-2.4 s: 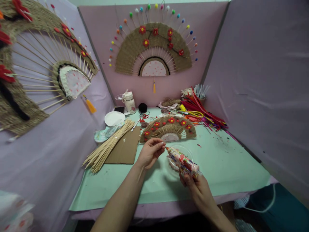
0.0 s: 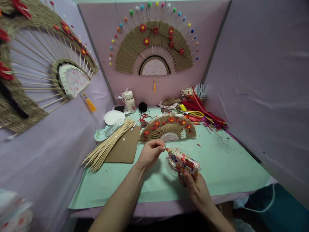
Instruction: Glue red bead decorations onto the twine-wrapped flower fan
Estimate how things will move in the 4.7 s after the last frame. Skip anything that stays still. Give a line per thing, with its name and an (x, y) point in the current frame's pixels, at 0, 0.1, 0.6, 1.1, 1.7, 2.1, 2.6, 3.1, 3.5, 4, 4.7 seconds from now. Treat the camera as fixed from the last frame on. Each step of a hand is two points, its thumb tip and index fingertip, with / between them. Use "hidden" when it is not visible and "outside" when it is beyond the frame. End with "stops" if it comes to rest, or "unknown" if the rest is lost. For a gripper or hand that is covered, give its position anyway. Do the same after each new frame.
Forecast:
floral-patterned hot glue gun: (184, 162) (184, 162) (186, 162) (227, 153) (230, 153) stops
small pale bead: (165, 148) (165, 148) (163, 147) (132, 132) (139, 131) (140, 130) stops
left hand: (167, 149)/(163, 148) (167, 149)/(163, 148) (165, 147)/(162, 147) (133, 132)/(130, 131) (139, 132)/(137, 131) stops
right hand: (183, 171)/(179, 177) (183, 171)/(179, 177) (185, 170)/(183, 177) (222, 158)/(213, 157) unknown

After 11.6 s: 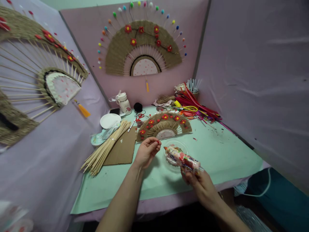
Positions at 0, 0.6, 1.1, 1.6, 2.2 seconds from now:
right hand: (183, 169)/(183, 174) (179, 165)/(176, 167) stops

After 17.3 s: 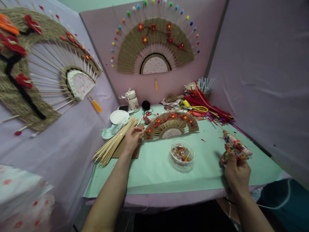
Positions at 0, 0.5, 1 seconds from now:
floral-patterned hot glue gun: (236, 148) (235, 148) (234, 137)
right hand: (230, 151)/(225, 158) (230, 151)/(226, 158) (228, 139)/(221, 143)

